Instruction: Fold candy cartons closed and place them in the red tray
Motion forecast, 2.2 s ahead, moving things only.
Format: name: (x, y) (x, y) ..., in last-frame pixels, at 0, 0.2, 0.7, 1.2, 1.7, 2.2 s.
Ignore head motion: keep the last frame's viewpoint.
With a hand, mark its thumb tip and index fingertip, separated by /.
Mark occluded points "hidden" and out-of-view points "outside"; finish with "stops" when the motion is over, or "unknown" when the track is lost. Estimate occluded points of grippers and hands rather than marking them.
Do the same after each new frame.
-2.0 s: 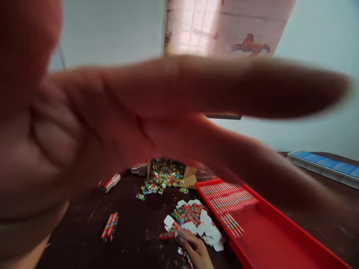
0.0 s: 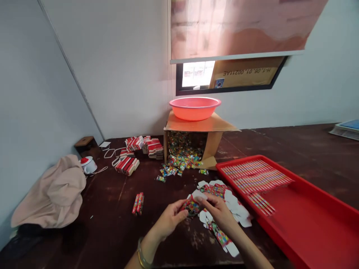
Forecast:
colorful candy carton: (192, 205) (188, 216) (192, 217) (187, 217) (177, 220) (143, 202)
left hand: (188, 211)/(193, 206) (192, 224)/(194, 220) (187, 216)/(193, 218) (184, 214)/(192, 217) (180, 216)/(183, 214) (135, 207)/(134, 202)
right hand: (198, 198)/(194, 204) (192, 202)/(189, 210) (194, 217)/(192, 216) (191, 210)/(184, 213) (183, 217)/(178, 209) (143, 195)/(143, 193)

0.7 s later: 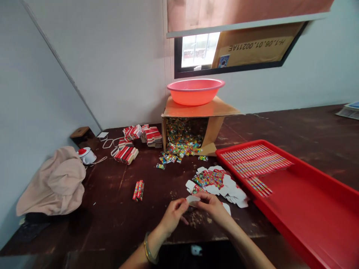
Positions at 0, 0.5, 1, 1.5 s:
colorful candy carton: (191, 202) (186, 201) (176, 204) (143, 189)
left hand: (185, 201)/(192, 202) (182, 199)/(191, 201) (179, 201)/(182, 199) (135, 193)/(134, 188)
right hand: (193, 202)/(190, 201) (189, 196)/(182, 199) (182, 201)/(177, 194) (142, 182)/(143, 180)

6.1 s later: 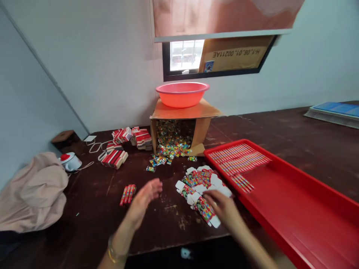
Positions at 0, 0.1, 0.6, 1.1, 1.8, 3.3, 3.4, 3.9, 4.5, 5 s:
colorful candy carton: (206, 211) (204, 207) (187, 211) (177, 221) (179, 234) (173, 239) (167, 218) (160, 222) (158, 210) (161, 216)
small clear candy packet: (150, 170) (150, 170) (150, 170) (150, 170) (150, 170) (150, 170) (150, 170) (148, 168) (174, 234) (166, 207)
left hand: (150, 185)/(159, 181) (168, 208)/(172, 205) (191, 214)/(194, 210) (187, 230)/(187, 223) (182, 222)/(178, 213) (169, 225)/(175, 219) (164, 212)/(165, 204) (164, 229)/(165, 216) (162, 212)/(162, 206) (167, 224)/(168, 212)
right hand: (204, 202)/(204, 198) (205, 208)/(207, 201) (195, 212)/(194, 205) (180, 220)/(182, 221) (187, 217)/(189, 215) (174, 235)/(170, 218) (173, 226)/(170, 210) (151, 174)/(148, 170) (179, 235)/(175, 230) (169, 208)/(165, 207)

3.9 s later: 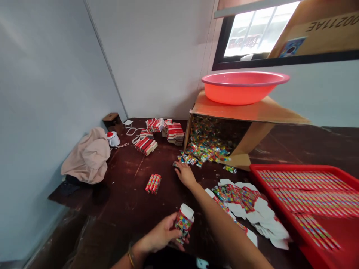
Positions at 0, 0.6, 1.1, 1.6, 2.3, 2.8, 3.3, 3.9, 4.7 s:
colorful candy carton: (182, 226) (179, 211) (183, 219) (190, 231) (180, 226) (160, 186) stops
colorful candy carton: (242, 231) (242, 231) (242, 231) (242, 231) (242, 231) (242, 231) (236, 231) (200, 229) (199, 239)
small clear candy packet: (176, 164) (196, 246) (192, 215) hidden hidden hidden hidden hidden hidden
left hand: (184, 235)/(187, 221) (183, 215)/(183, 208) (188, 231)/(189, 218) (192, 222)/(197, 230) (185, 222)/(188, 216) (146, 183)/(147, 179) (198, 234)/(202, 233) (204, 239)/(207, 234) (203, 232)/(197, 217)
right hand: (177, 172)/(174, 167) (199, 248)/(194, 239) (194, 216)/(189, 212) (192, 229)/(189, 221) (186, 220)/(181, 209) (164, 180)/(164, 177) (248, 248)/(249, 235) (208, 234)/(206, 220) (206, 229)/(210, 228)

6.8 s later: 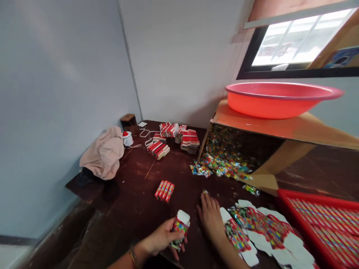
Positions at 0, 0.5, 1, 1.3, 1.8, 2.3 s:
colorful candy carton: (179, 231) (192, 235) (188, 247) (197, 250) (191, 243) (186, 244)
small clear candy packet: (205, 194) (212, 241) hidden hidden hidden hidden
left hand: (185, 232)/(186, 227) (191, 219)/(198, 231) (188, 225)/(197, 246) (196, 244)/(197, 250) (192, 239)/(196, 245) (193, 242)/(197, 245)
right hand: (198, 205)/(199, 194) (210, 245)/(210, 236) (198, 240)/(193, 239) (198, 251)/(195, 245) (195, 241)/(188, 237) (200, 239)/(193, 233)

